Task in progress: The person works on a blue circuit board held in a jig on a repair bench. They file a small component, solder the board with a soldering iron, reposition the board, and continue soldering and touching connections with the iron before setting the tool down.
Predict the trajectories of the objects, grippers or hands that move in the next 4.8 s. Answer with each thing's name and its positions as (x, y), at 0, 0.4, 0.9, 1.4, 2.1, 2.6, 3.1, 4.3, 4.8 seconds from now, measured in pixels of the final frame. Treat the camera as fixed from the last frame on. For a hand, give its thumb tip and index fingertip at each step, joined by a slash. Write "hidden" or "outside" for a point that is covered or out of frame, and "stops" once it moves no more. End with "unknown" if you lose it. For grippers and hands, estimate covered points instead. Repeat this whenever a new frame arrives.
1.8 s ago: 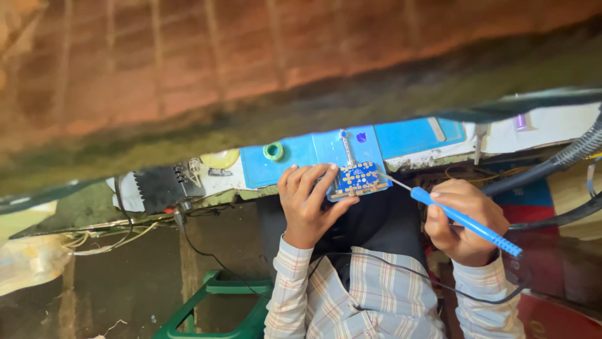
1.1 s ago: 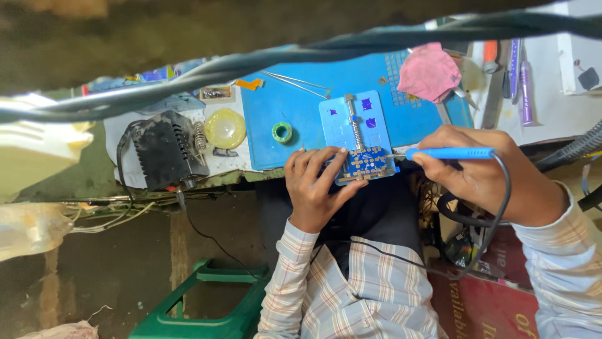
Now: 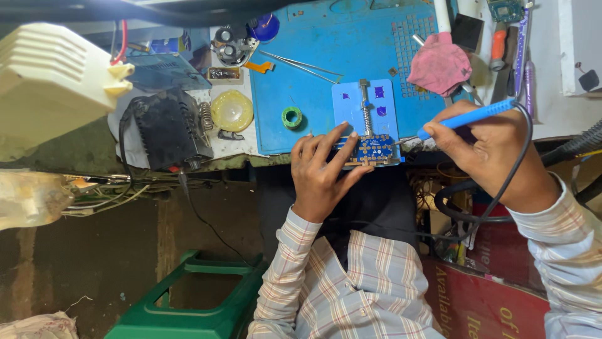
blue soldering iron: (459, 121) (498, 135) (485, 139) (476, 137) (478, 125) (470, 113) (432, 125) (472, 135) (475, 135)
right hand: (433, 129)/(435, 125) (476, 124)/(474, 135) (470, 134)/(468, 143) (447, 140)/(450, 137) (444, 137)/(446, 129) (450, 119)/(445, 120) (413, 141)/(420, 136) (453, 128)/(454, 129) (453, 127)/(455, 130)

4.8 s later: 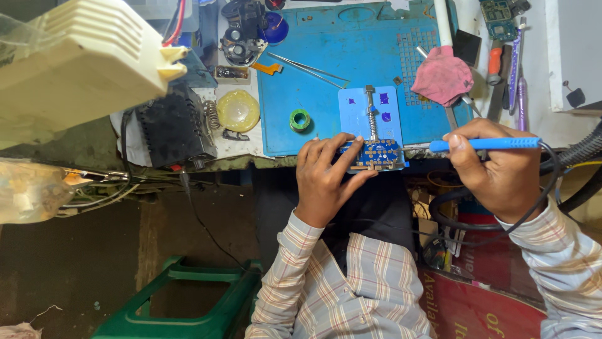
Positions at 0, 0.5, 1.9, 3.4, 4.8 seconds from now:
blue soldering iron: (472, 145) (466, 151) (458, 149) (460, 135) (415, 96)
left hand: (373, 173)/(359, 140) (373, 174)/(358, 140) (374, 173)/(359, 141) (369, 168)/(357, 135) (405, 110)/(417, 87)
right hand: (451, 137)/(452, 140) (444, 149)/(448, 148) (433, 153)/(434, 146) (429, 135)/(435, 130) (480, 156)/(482, 143)

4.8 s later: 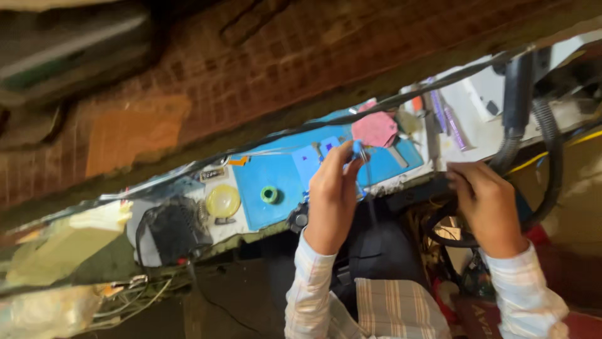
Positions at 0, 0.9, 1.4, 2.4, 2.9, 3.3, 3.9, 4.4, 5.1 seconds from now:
blue soldering iron: (358, 149) (324, 158) (317, 166) (307, 178) (305, 178) (307, 179) (303, 184) (300, 184) (297, 193)
silver craft knife: hidden (403, 133) (425, 172) (395, 169) (396, 170) (393, 166) (399, 171) (397, 171) (403, 208)
left hand: (356, 161)/(356, 142) (328, 164)/(333, 155) (317, 167)/(319, 159) (300, 178)/(300, 165) (299, 179)/(298, 165) (301, 180)/(301, 167) (295, 186)/(293, 174) (290, 186)/(288, 172) (289, 194)/(285, 182)
right hand: (455, 173)/(451, 161) (406, 138)/(415, 136) (404, 180)/(402, 174) (373, 181)/(373, 177) (373, 182)/(372, 178) (373, 180)/(373, 176) (372, 183)/(370, 184) (377, 174)/(365, 179) (399, 202)/(388, 199)

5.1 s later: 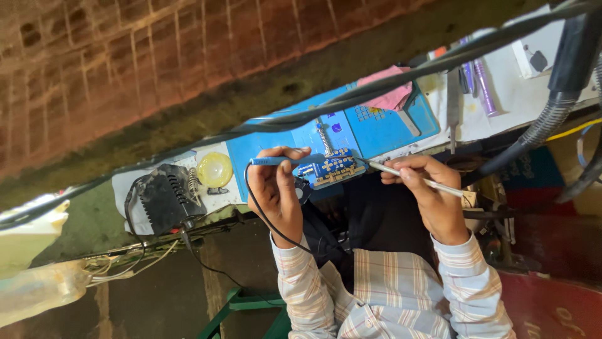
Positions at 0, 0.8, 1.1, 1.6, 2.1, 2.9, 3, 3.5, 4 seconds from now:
silver craft knife: (412, 177) (410, 169) (405, 181) (402, 191) (390, 200) (408, 184) (406, 184) (406, 182) (413, 166)
left hand: (285, 162)/(281, 148) (278, 164)/(275, 155) (275, 165)/(274, 159) (277, 163)/(274, 153) (275, 164)/(271, 153) (277, 166)/(272, 153) (277, 166)/(272, 153) (277, 165)/(273, 152) (272, 166)/(265, 156)
right hand: (408, 170)/(397, 165) (410, 160)/(398, 161) (405, 169)/(392, 173) (389, 186)/(386, 178) (378, 196)/(379, 185) (412, 176)/(400, 174) (408, 176)/(396, 175) (408, 173)/(397, 173) (411, 159)/(399, 165)

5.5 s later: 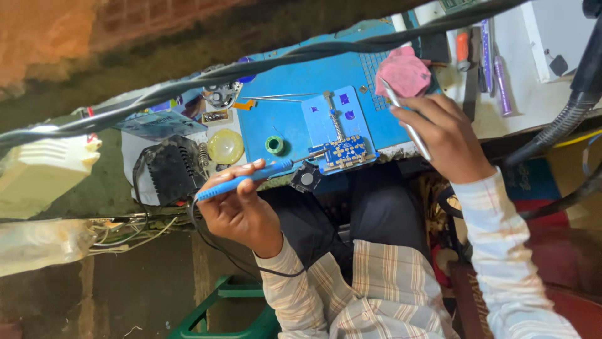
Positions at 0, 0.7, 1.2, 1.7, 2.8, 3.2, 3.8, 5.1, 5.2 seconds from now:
blue soldering iron: (259, 175) (448, 212) (476, 132) (463, 113) (489, 139) (409, 218) (395, 178) (399, 174) (400, 174)
silver craft knife: (406, 121) (390, 109) stops
flat metal file: (471, 89) (471, 89) (471, 89) (471, 89) (471, 89) (471, 89) (471, 89) (416, 150) (415, 148)
left hand: (250, 178)/(231, 174) (464, 257)/(474, 265) (373, 176)/(333, 142) (371, 169)/(338, 142) (364, 164)/(343, 131) (408, 220)/(406, 194) (399, 179)/(404, 172) (402, 173)/(399, 184) (403, 173)/(399, 184)
right hand: (407, 125)/(396, 109) (448, 202)/(467, 191) (459, 134)/(446, 139) (443, 112)/(436, 122) (456, 134)/(455, 130) (399, 201)/(406, 199) (457, 131)/(473, 113) (431, 181)/(424, 188) (430, 180)/(422, 186)

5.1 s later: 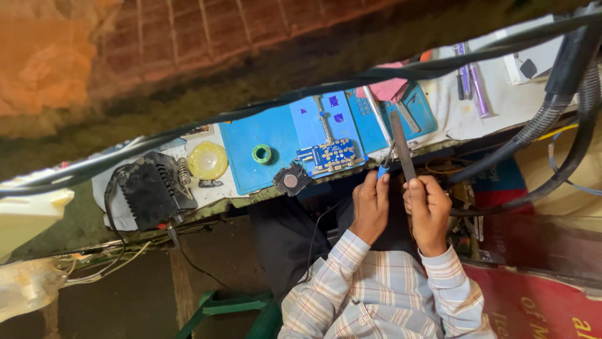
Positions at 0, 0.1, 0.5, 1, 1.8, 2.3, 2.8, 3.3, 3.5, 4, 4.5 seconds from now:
flat metal file: (404, 153) (403, 152) (398, 146) (401, 147) (465, 137) (403, 152) (402, 152) (395, 150) (396, 145) (390, 138) (398, 153)
right hand: (413, 181)/(407, 187) (412, 180)/(405, 186) (409, 177)/(401, 186) (410, 179)/(402, 187) (460, 173)/(445, 182) (412, 176)/(403, 187) (413, 174)/(404, 186) (407, 170)/(399, 185) (408, 170)/(400, 185) (409, 175)/(403, 190) (414, 174)/(407, 190)

